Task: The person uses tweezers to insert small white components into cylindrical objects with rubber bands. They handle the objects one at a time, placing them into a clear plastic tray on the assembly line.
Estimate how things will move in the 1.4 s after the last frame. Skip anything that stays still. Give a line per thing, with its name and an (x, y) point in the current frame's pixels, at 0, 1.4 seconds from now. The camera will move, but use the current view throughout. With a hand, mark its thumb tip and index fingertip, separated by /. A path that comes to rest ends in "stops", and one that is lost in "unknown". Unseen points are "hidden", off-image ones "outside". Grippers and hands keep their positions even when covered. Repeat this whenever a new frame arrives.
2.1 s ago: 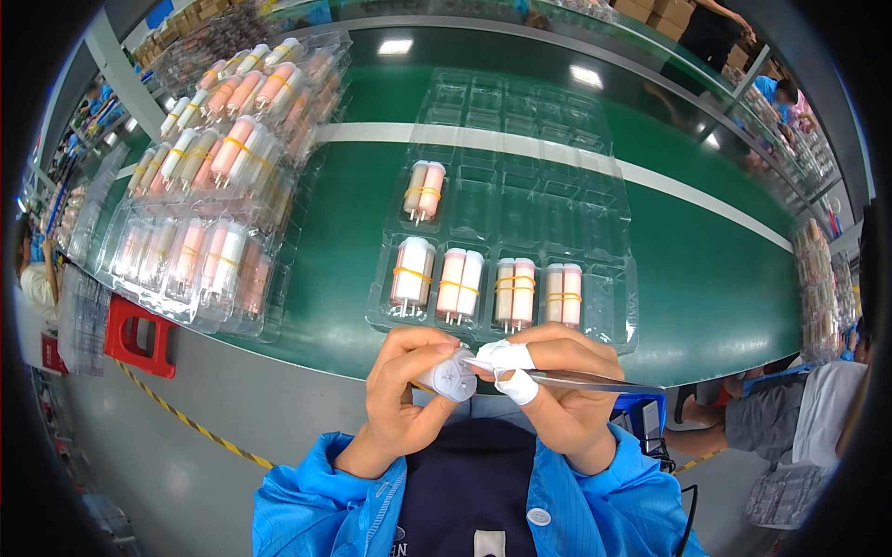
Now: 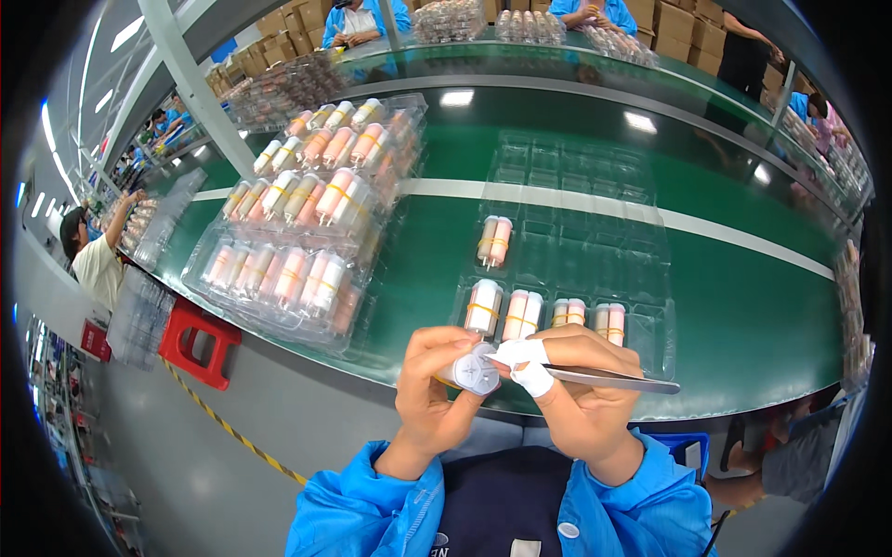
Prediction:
rubber-banded bundle of tubes with white caps: (471, 369) (497, 384)
metal tweezers: (585, 375) (604, 388)
left hand: (496, 376)/(468, 344) (522, 398)/(491, 358)
right hand: (522, 370)/(520, 354) (552, 391)/(556, 369)

